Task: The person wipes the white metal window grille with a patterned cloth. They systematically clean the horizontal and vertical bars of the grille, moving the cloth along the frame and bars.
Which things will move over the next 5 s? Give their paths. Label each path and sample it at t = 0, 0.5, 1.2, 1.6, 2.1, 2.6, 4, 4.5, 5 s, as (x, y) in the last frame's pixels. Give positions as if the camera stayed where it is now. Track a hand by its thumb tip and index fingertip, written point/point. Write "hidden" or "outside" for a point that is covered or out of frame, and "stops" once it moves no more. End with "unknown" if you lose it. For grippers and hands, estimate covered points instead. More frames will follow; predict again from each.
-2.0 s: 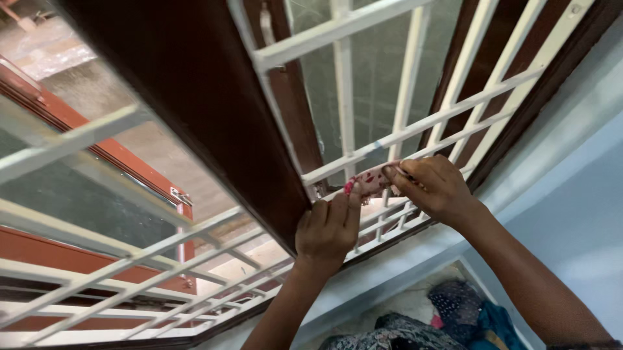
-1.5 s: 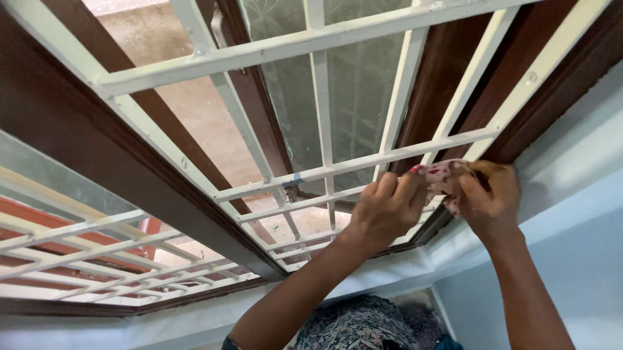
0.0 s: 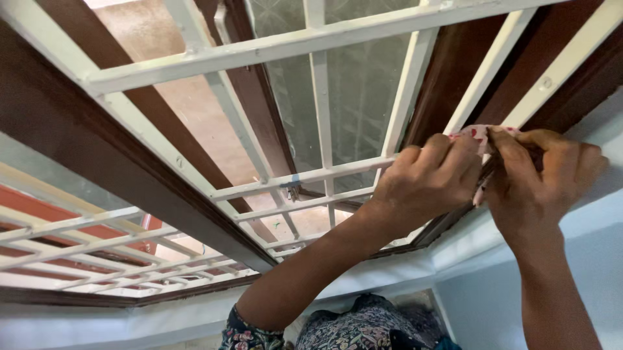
pink patterned cloth: (484, 136) (292, 188) (406, 162) (383, 38) (212, 73) outside outside outside (329, 52)
left hand: (459, 149)/(459, 145) (258, 199)/(266, 189) (382, 178)/(379, 161) (324, 48)/(315, 43) (182, 70)/(165, 67) (449, 23)/(438, 21) outside outside (268, 77)/(263, 75)
right hand: (493, 148)/(503, 143) (316, 190)/(312, 180) (424, 174)/(443, 171) (439, 12)/(431, 2) (232, 78)/(238, 70) (540, 20)/outside outside outside (389, 59)/(384, 42)

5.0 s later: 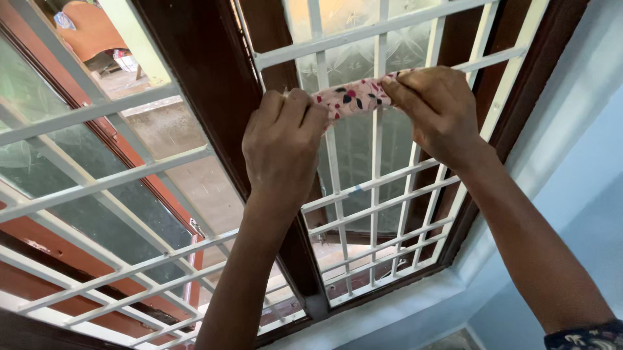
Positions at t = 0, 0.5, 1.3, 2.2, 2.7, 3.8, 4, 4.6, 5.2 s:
pink patterned cloth: (352, 97) (490, 48) (293, 138) (422, 184) (395, 217) (440, 199) (439, 229) (327, 291) (357, 281)
left hand: (320, 118)/(319, 116) (450, 65)/(451, 58) (255, 163)/(253, 163) (399, 190)/(396, 184) (368, 236)/(369, 222) (429, 221)/(426, 208) (417, 247)/(416, 232) (321, 304)/(316, 288) (342, 292)/(331, 281)
right hand: (388, 95)/(384, 85) (497, 56)/(507, 52) (323, 122)/(318, 114) (446, 170)/(453, 175) (420, 213)/(415, 201) (455, 209)/(454, 211) (456, 228)/(452, 226) (341, 291)/(336, 287) (377, 270)/(370, 265)

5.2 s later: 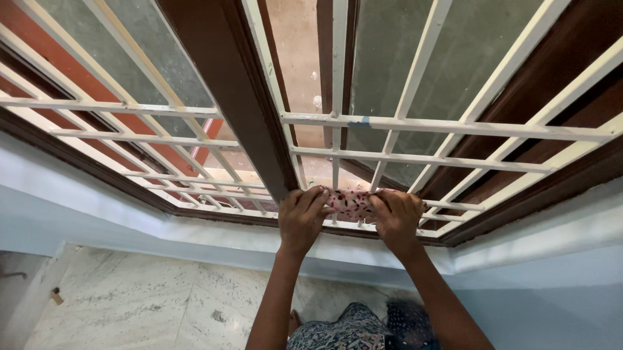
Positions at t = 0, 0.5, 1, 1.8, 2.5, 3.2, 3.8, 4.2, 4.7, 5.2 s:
pink patterned cloth: (350, 204) (389, 200) (439, 220) (340, 215) (422, 223) (352, 223) (354, 239) (357, 223) (352, 220) (350, 228)
left hand: (332, 206)/(326, 191) (377, 208)/(380, 200) (418, 228)/(429, 215) (323, 223)/(327, 209) (398, 231)/(405, 219) (331, 234)/(336, 220) (342, 243)/(343, 226) (333, 221)/(331, 217) (340, 216)/(340, 211) (335, 217)/(332, 199)
right hand: (375, 205)/(372, 197) (399, 207)/(395, 199) (461, 228)/(455, 219) (357, 222)/(351, 212) (442, 227)/(440, 223) (372, 231)/(373, 224) (370, 238)/(372, 233) (379, 225)/(381, 217) (365, 220)/(368, 217) (383, 223)/(384, 223)

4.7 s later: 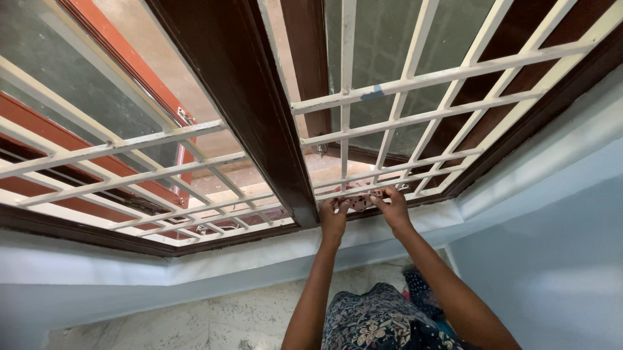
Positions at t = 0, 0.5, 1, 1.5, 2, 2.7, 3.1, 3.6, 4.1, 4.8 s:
pink patterned cloth: (359, 203) (360, 211) (362, 211) (358, 202) (359, 207) (358, 206) (360, 210) (362, 204) (358, 205) (399, 220)
left hand: (347, 202)/(345, 198) (344, 205)/(335, 189) (345, 201)/(336, 188) (347, 204)/(340, 191) (344, 205)/(343, 200) (345, 204)/(346, 197) (347, 210)/(347, 204) (346, 204)/(348, 195) (345, 201)/(344, 199) (379, 220)/(380, 219)
right hand: (372, 198)/(373, 195) (388, 196)/(389, 196) (381, 212)/(384, 206) (370, 197)/(366, 191) (372, 202)/(368, 196) (369, 194)/(367, 195) (368, 202)/(369, 202) (370, 196)/(370, 196) (371, 194)/(369, 191) (420, 223)/(421, 226)

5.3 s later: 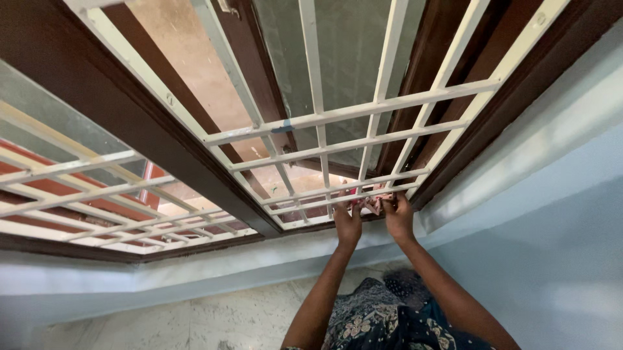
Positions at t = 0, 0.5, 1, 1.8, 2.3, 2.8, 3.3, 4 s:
pink patterned cloth: (373, 203) (374, 198) (370, 192) (366, 203) (369, 199) (377, 219) (374, 224) (298, 232)
left hand: (358, 204)/(348, 190) (361, 202)/(359, 190) (360, 193)/(361, 188) (354, 200)/(353, 193) (358, 199)/(357, 193) (356, 228)/(353, 224) (355, 228)/(352, 226) (271, 233)/(270, 235)
right hand: (384, 198)/(385, 189) (383, 195)/(380, 188) (381, 190)/(379, 183) (376, 193)/(372, 187) (382, 191)/(378, 186) (396, 221)/(398, 212) (393, 224)/(397, 213) (322, 222)/(326, 217)

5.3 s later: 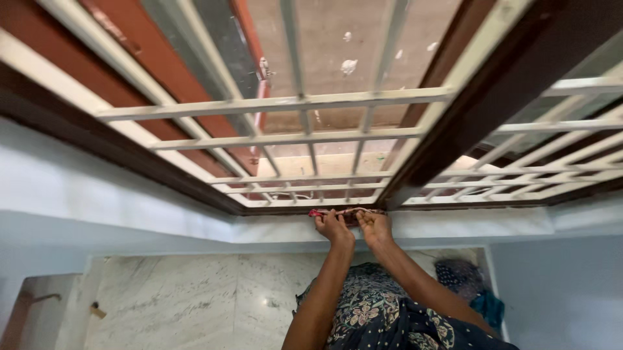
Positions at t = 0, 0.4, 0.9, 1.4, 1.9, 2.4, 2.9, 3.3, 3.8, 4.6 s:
pink patterned cloth: (349, 214) (434, 217) (517, 218) (443, 214) (326, 210) (296, 214) (382, 215) (495, 156) (407, 192) (560, 18)
left hand: (333, 211)/(317, 211) (411, 209)/(408, 207) (488, 215)/(491, 215) (401, 210)/(407, 207) (288, 214)/(296, 204) (267, 217)/(271, 205) (354, 221)/(354, 209) (421, 201)/(439, 187) (390, 218)/(398, 221) (485, 126)/(520, 88)
right hand: (366, 209)/(365, 204) (452, 205)/(456, 205) (532, 217)/(543, 205) (470, 210)/(475, 202) (350, 204)/(345, 204) (312, 209)/(311, 206) (403, 208)/(413, 206) (497, 167)/(517, 159) (385, 195)/(406, 176) outside

